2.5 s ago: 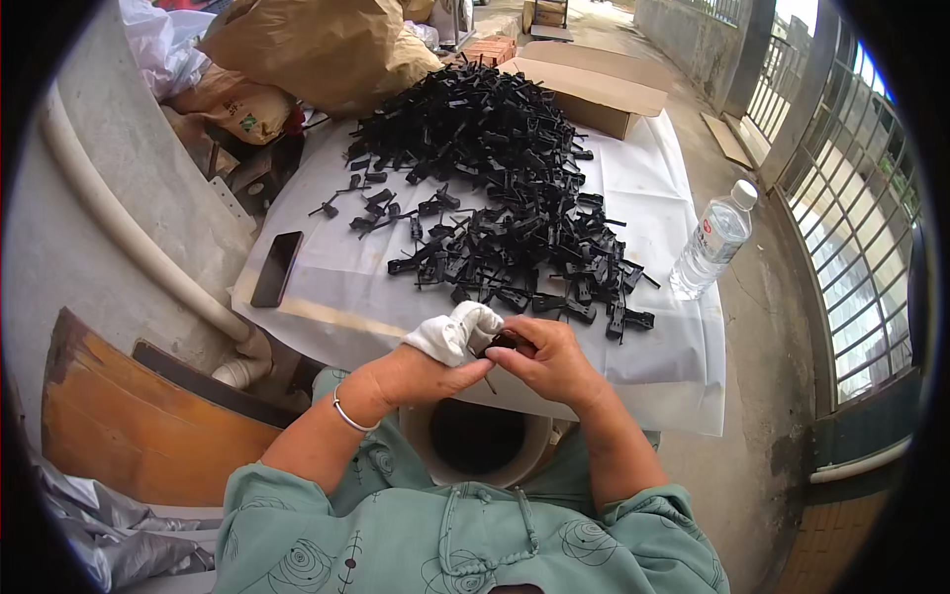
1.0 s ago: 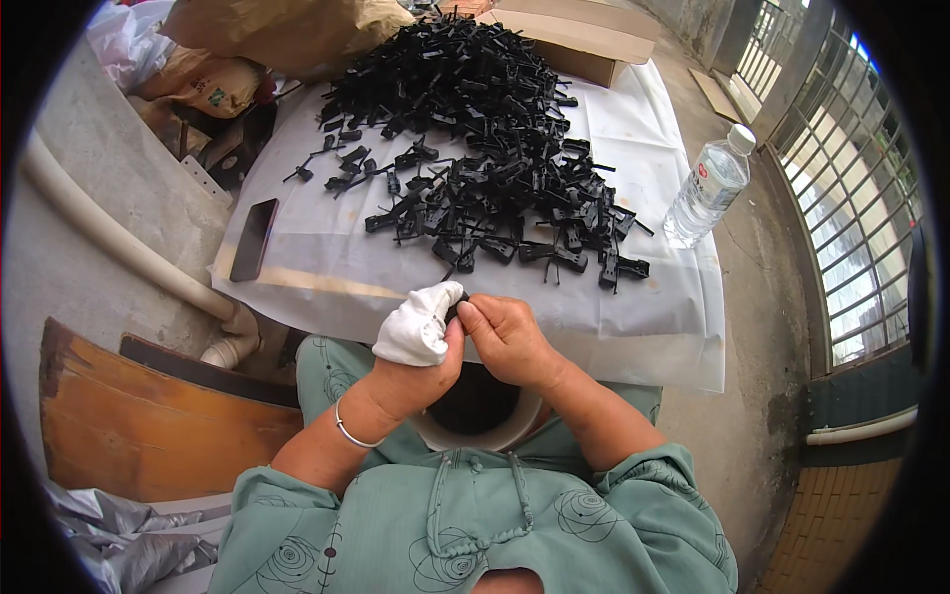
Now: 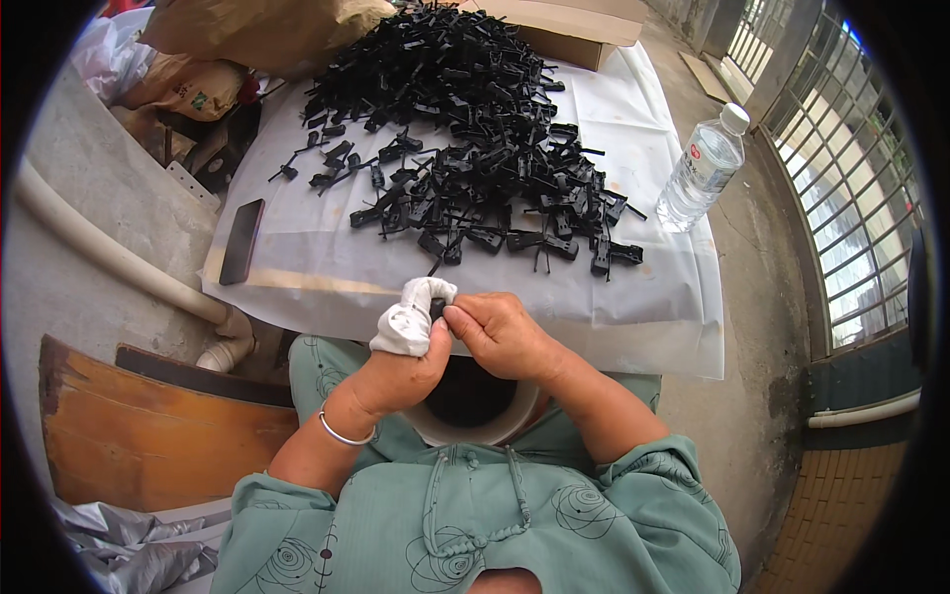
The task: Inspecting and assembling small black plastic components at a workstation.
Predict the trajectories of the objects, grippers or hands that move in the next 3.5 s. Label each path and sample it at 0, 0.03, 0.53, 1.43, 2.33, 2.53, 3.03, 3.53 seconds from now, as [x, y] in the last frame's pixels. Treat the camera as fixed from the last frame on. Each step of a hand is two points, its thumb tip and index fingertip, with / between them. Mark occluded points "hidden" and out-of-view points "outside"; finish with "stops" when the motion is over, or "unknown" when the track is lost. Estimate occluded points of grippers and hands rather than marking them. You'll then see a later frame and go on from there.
small thin metal blade tool: hidden hidden hidden [476, 276] [455, 303] [482, 311] [485, 278] [488, 249]
black plastic clip part: [521, 239] [521, 239] [511, 238] [450, 295] [412, 276] [440, 302] [437, 302] hidden
left hand: [442, 322]/[450, 293] [442, 324]/[449, 293] [457, 305]/[455, 272] [453, 318]/[457, 280] [425, 289]/[425, 255] [445, 313]/[454, 278] [440, 315]/[449, 290] [441, 280]/[438, 247]
right hand: [446, 314]/[457, 328] [445, 315]/[455, 328] [520, 249]/[530, 230] [466, 291]/[476, 293] [464, 309]/[464, 297] [455, 317]/[462, 311] [445, 310]/[456, 319] [490, 258]/[499, 252]

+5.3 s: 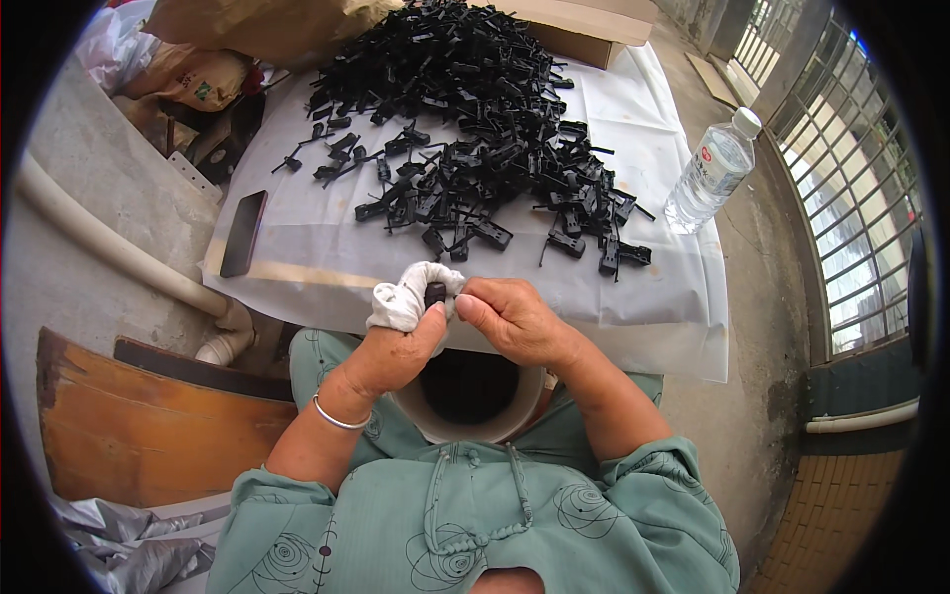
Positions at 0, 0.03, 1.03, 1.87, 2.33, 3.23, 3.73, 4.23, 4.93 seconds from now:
small thin metal blade tool: hidden hidden [455, 282] [461, 292] [464, 298] hidden hidden hidden [452, 301]
black plastic clip part: hidden hidden [422, 259] [446, 286] [427, 286] hidden hidden hidden hidden
black plastic clip part: hidden hidden hidden [465, 268] [465, 268] [474, 276] [443, 290] [449, 294] [410, 278]
left hand: [445, 312]/[457, 285] [444, 312]/[457, 286] [407, 263]/[411, 250] [445, 301]/[443, 270] [431, 299]/[437, 263] [427, 304]/[429, 275] [440, 294]/[447, 279] [448, 310]/[447, 284] [420, 290]/[422, 267]
right hand: [453, 303]/[466, 314] [453, 303]/[467, 315] [454, 288]/[453, 275] [450, 289]/[455, 303] [457, 307]/[454, 289] [468, 297]/[485, 284] [459, 310]/[457, 288] [454, 298]/[468, 316] [456, 311]/[458, 301]

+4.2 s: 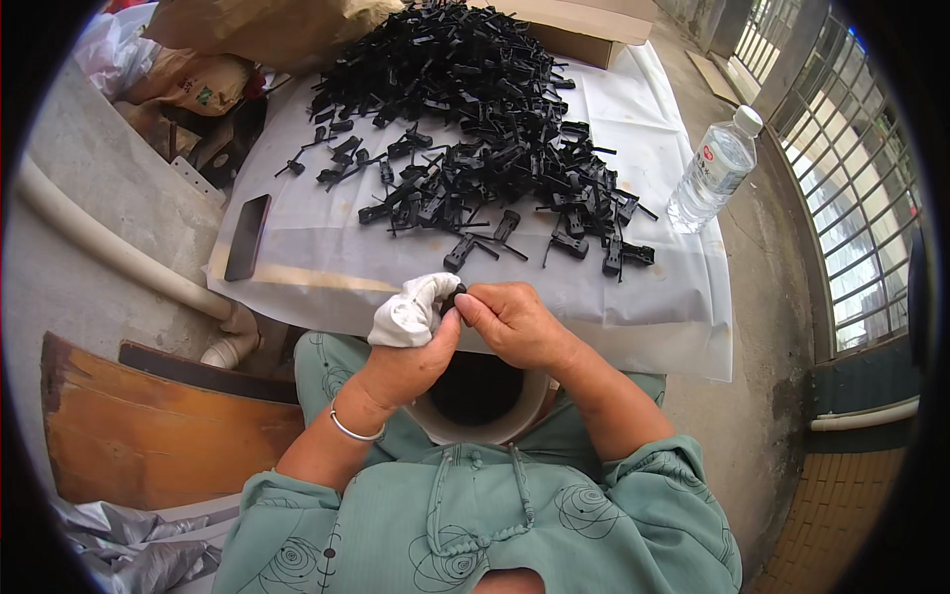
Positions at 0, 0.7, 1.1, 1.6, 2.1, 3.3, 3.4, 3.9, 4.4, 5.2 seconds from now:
small thin metal blade tool: hidden [458, 303] hidden hidden hidden hidden [473, 289] [481, 299] [484, 293] [488, 282]
black plastic clip part: [454, 296] [415, 280] [434, 297] hidden hidden hidden hidden hidden hidden hidden
black plastic clip part: [462, 251] [462, 251] [462, 251] [458, 254] [445, 290] [446, 294] [431, 287] [445, 302] [446, 315] hidden
black plastic clip part: [506, 226] [506, 226] [506, 226] [506, 226] [506, 226] [506, 226] [506, 226] [506, 226] [506, 226] [470, 289]
left hand: [454, 312]/[453, 286] [425, 292]/[427, 269] [442, 312]/[449, 289] [433, 326]/[434, 302] [442, 283]/[436, 264] [449, 308]/[444, 275] [440, 301]/[435, 270] [448, 320]/[460, 294] [447, 320]/[452, 292] [458, 294]/[460, 271]
right hand: [459, 300]/[473, 317] [461, 312]/[463, 302] [453, 308]/[465, 314] [461, 275]/[461, 257] [458, 294]/[461, 289] [451, 295]/[457, 314] [461, 300]/[465, 306] [461, 307]/[471, 309] [474, 287]/[489, 293] [464, 310]/[485, 301]

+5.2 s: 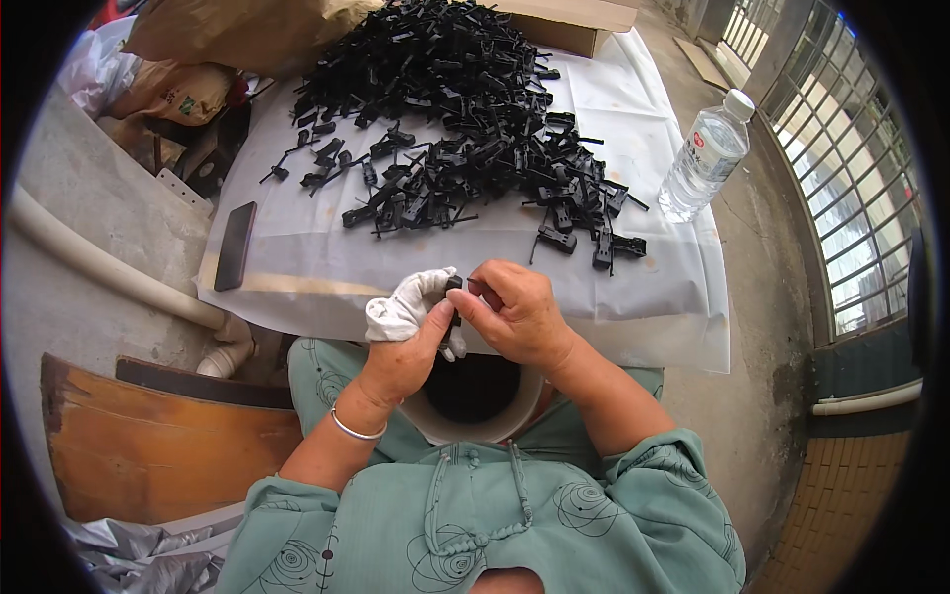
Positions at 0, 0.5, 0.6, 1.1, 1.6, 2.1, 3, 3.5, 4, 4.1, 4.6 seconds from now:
small thin metal blade tool: [475, 282] [466, 295] [464, 297] [457, 308] hidden hidden hidden hidden [494, 300] [492, 298] hidden
black plastic clip part: [453, 293] [450, 292] [448, 295] [422, 281] [443, 298] hidden hidden hidden hidden hidden hidden
black plastic clip part: [557, 238] [557, 238] [557, 238] [557, 238] [557, 238] [558, 240] [464, 292] [457, 297] [460, 303] [454, 299] [470, 309]
left hand: [445, 295]/[447, 271] [450, 309]/[451, 280] [449, 307]/[449, 276] [433, 295]/[430, 266] [450, 312]/[458, 289] [447, 316]/[450, 282] [462, 311]/[462, 286] [458, 310]/[453, 280] [460, 310]/[470, 283] [461, 312]/[470, 287] [467, 325]/[479, 299]
right hand: [451, 312]/[472, 302] [460, 296]/[474, 310] [454, 301]/[466, 316] [465, 313]/[467, 306] [464, 308]/[475, 315] [543, 253]/[558, 251] [470, 296]/[483, 308] [462, 297]/[463, 315] [472, 310]/[477, 304] [473, 308]/[482, 309] [476, 309]/[483, 330]

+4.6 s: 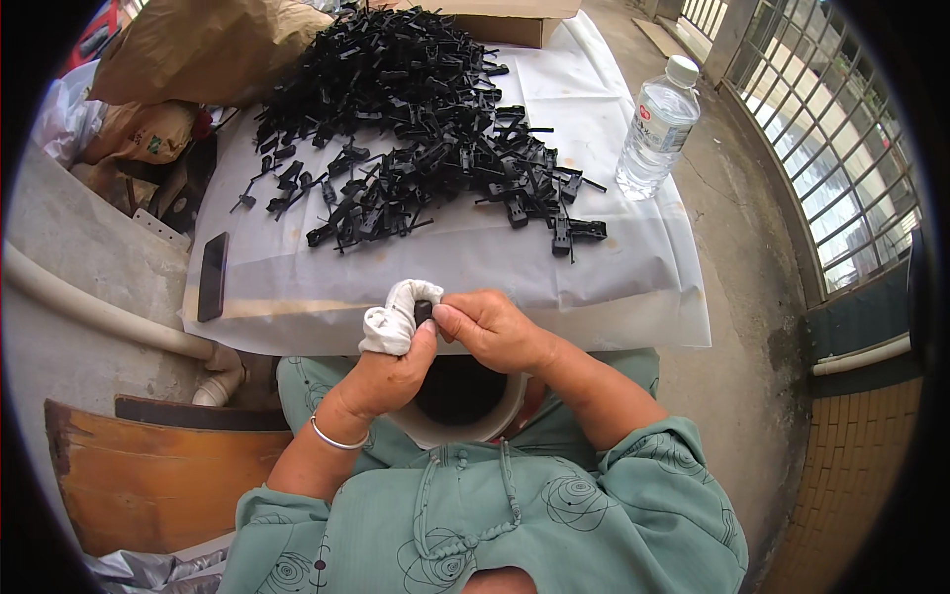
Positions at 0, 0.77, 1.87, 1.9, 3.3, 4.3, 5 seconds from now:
black plastic clip part: [589, 230] [523, 222] [434, 308] [430, 308] [412, 338] hidden hidden
left hand: [430, 328]/[439, 302] [437, 329]/[439, 300] [434, 323]/[440, 299] [433, 324]/[437, 299] [422, 349]/[426, 323] [433, 406]/[428, 400] [449, 361]/[447, 354]
right hand: [435, 312]/[447, 331] [537, 239]/[546, 225] [439, 291]/[449, 285] [441, 291]/[451, 288] [426, 335]/[442, 341] [460, 313]/[480, 321] [453, 318]/[470, 323]

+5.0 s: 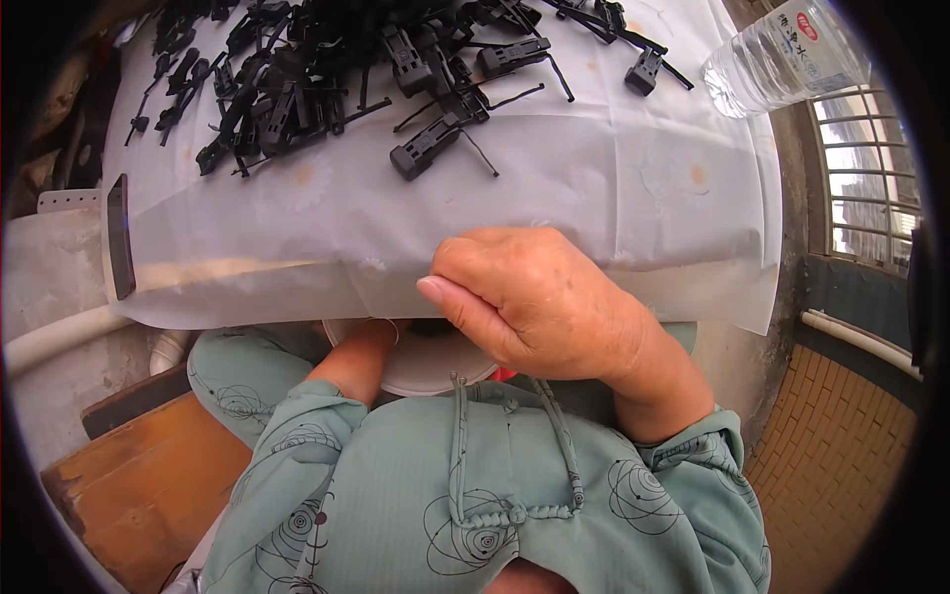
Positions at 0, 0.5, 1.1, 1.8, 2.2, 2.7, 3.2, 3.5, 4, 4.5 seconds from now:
small thin metal blade tool: hidden hidden hidden hidden [381, 255] hidden hidden hidden [409, 282] hidden
black plastic clip part: hidden hidden [391, 341] [360, 351] [341, 252] [361, 273] [370, 278] [376, 275] [319, 260] [349, 271]
left hand: [427, 259]/[424, 247] [441, 290]/[441, 279] [389, 323]/[384, 322] [324, 331]/[315, 292] [362, 276]/[331, 228] [372, 293]/[347, 245] [392, 312]/[366, 257] [390, 310]/[362, 254] [334, 277]/[322, 212] [373, 305]/[381, 243]
right hand: [442, 283]/[472, 291] [458, 307]/[475, 306] [408, 372]/[424, 350] [332, 350]/[337, 338] [382, 270]/[404, 273] [370, 290]/[399, 295] [382, 295]/[413, 309] [377, 275]/[401, 289] [412, 291]/[406, 276] [387, 284]/[419, 290]

